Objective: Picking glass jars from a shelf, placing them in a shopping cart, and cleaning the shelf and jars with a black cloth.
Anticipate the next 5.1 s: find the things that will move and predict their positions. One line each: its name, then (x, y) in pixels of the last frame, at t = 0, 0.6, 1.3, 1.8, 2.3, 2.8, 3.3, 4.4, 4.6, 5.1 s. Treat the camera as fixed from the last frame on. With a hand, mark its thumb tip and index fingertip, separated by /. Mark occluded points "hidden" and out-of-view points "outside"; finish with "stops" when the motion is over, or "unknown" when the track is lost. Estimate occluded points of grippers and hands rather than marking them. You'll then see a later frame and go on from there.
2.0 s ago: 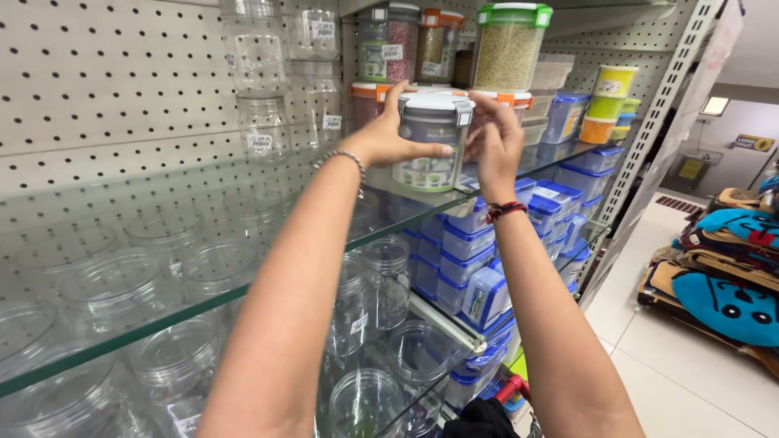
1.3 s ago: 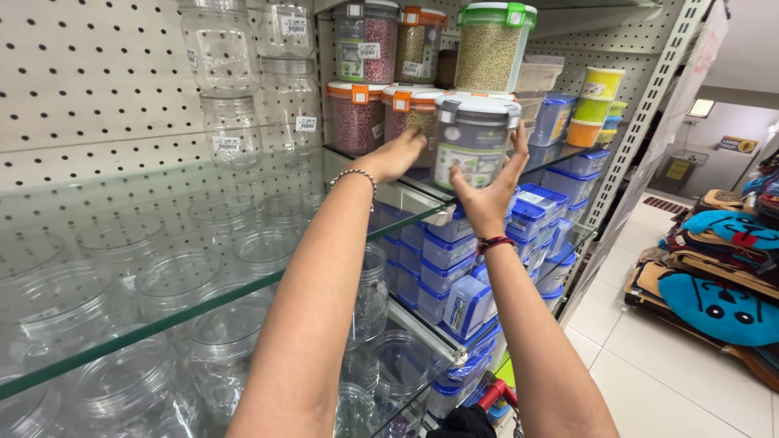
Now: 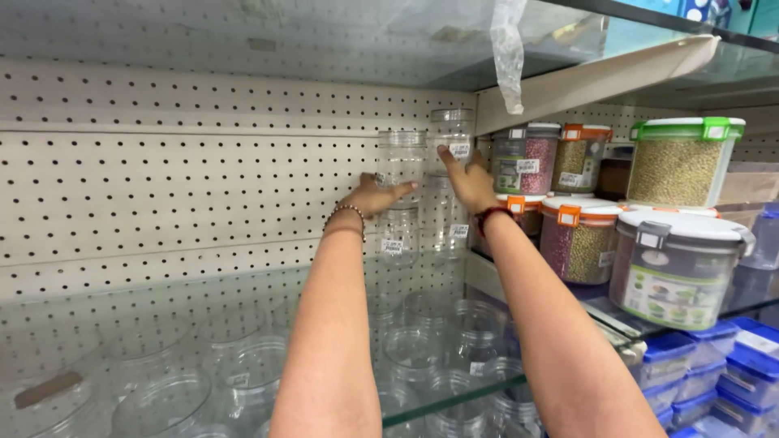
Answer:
stack of two clear jars: (399, 198) (408, 187) (412, 195) (461, 196) hidden hidden hidden hidden hidden hidden
stack of two clear jars: (452, 180) (458, 176) (457, 175) (540, 184) hidden hidden hidden hidden hidden hidden
left hand: (419, 188)/(370, 178) (430, 167)/(392, 164) (435, 235)/(380, 176) (477, 272)/(406, 168) unknown
right hand: (443, 149)/(475, 147) (457, 139)/(467, 140) (448, 142)/(473, 149) (541, 161)/(557, 167) unknown

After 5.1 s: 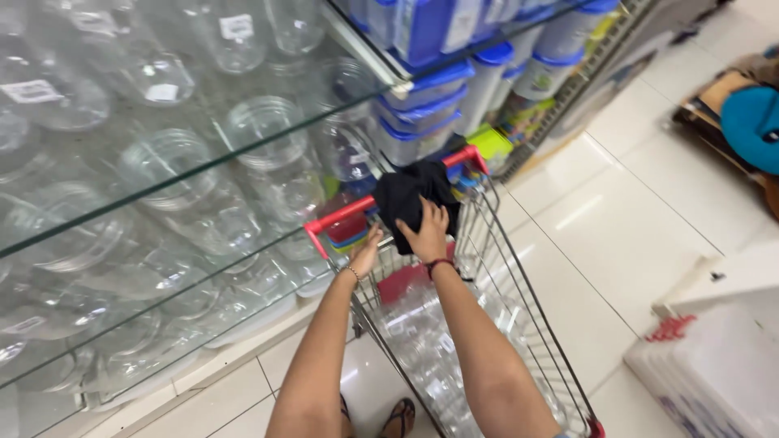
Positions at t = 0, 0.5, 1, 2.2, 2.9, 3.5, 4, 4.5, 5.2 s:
black cloth: (415, 201) (415, 160) outside hidden outside outside outside outside outside
left hand: (380, 234)/(374, 221) (386, 196)/(389, 196) outside unknown
right hand: (400, 219)/(428, 190) (419, 156)/(428, 145) outside unknown

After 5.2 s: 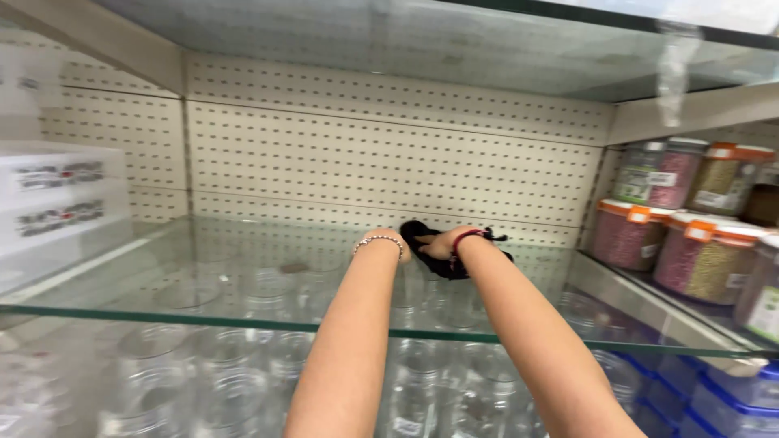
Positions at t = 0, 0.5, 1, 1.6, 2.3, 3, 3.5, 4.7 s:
black cloth: (448, 251) (560, 256) (564, 258) (611, 283) (260, 253) (620, 287) (395, 251) (571, 297)
left hand: (396, 256)/(391, 254) (438, 254)/(419, 250) (437, 253)/(419, 249) (421, 276)/(409, 257) (221, 254)/(211, 239) (218, 260)/(204, 241) (217, 248)/(203, 236) (457, 288)/(437, 264)
right hand: (420, 251)/(414, 238) (539, 256)/(531, 245) (545, 260)/(537, 248) (561, 278)/(561, 264) (216, 260)/(217, 247) (556, 275)/(567, 263) (353, 255)/(366, 238) (524, 290)/(521, 274)

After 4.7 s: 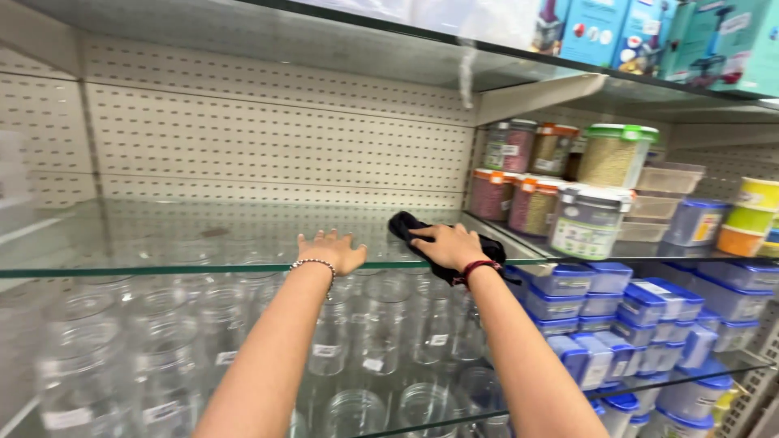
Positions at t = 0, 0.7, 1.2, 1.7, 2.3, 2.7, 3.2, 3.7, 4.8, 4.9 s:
black cloth: (448, 247) (483, 246) (497, 233) (521, 256) (452, 252) (395, 234) (178, 248) (245, 224) (360, 265) (387, 266)
left hand: (361, 249)/(347, 233) (387, 246)/(364, 233) (387, 244)/(363, 228) (383, 245)/(359, 239) (178, 248)/(159, 234) (154, 247)/(143, 233) (51, 249)/(56, 235) (44, 240)/(46, 223) (35, 248)/(45, 236) (44, 248)/(49, 238)
right hand: (413, 244)/(413, 234) (449, 245)/(448, 235) (463, 229)/(466, 222) (481, 238)/(488, 238) (415, 246)/(422, 236) (346, 239)/(356, 224) (120, 256)/(126, 241) (185, 231)/(202, 212) (323, 249)/(334, 241) (342, 243)/(354, 236)

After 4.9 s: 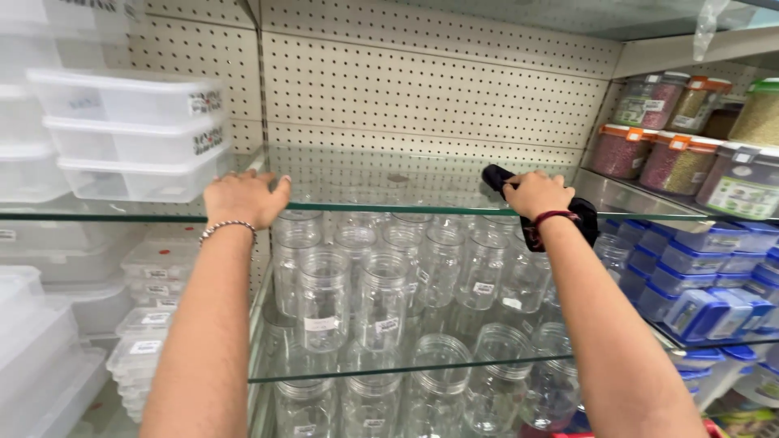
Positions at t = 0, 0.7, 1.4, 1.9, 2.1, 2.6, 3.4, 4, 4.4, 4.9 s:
black cloth: (544, 209) (540, 280) outside outside outside outside outside outside outside outside
left hand: (282, 179)/(269, 172) (366, 211)/(308, 194) outside outside outside outside outside outside outside outside
right hand: (501, 188)/(506, 182) (507, 230)/(503, 225) outside outside outside outside outside outside outside outside

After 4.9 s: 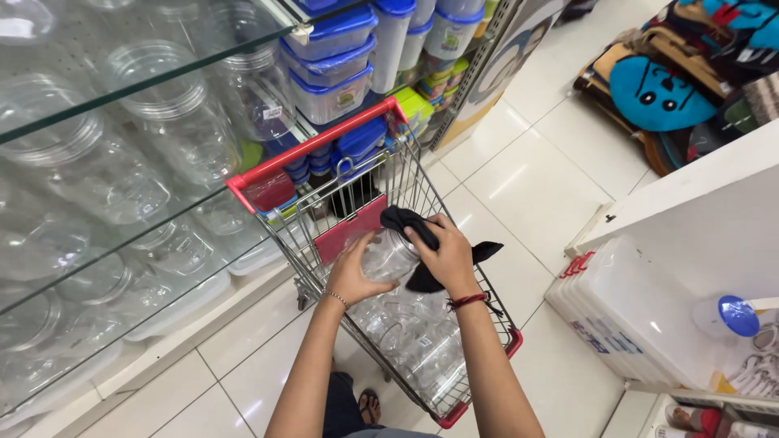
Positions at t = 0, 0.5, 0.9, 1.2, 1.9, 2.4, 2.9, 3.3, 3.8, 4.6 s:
black cloth: (428, 247) (389, 245) (406, 250) (397, 256) (359, 271) (147, 67) outside outside stops
clear jar with price sticker: (389, 253) (378, 256) (383, 255) (367, 266) (271, 256) outside hidden hidden hidden hidden
left hand: (396, 284)/(378, 229) (359, 256)/(360, 236) (353, 260)/(347, 227) (396, 281)/(341, 239) (335, 280)/(221, 242) outside unknown
right hand: (409, 231)/(416, 226) (387, 301)/(387, 265) (430, 266)/(431, 233) (414, 256)/(421, 221) (366, 236)/(338, 240) outside unknown

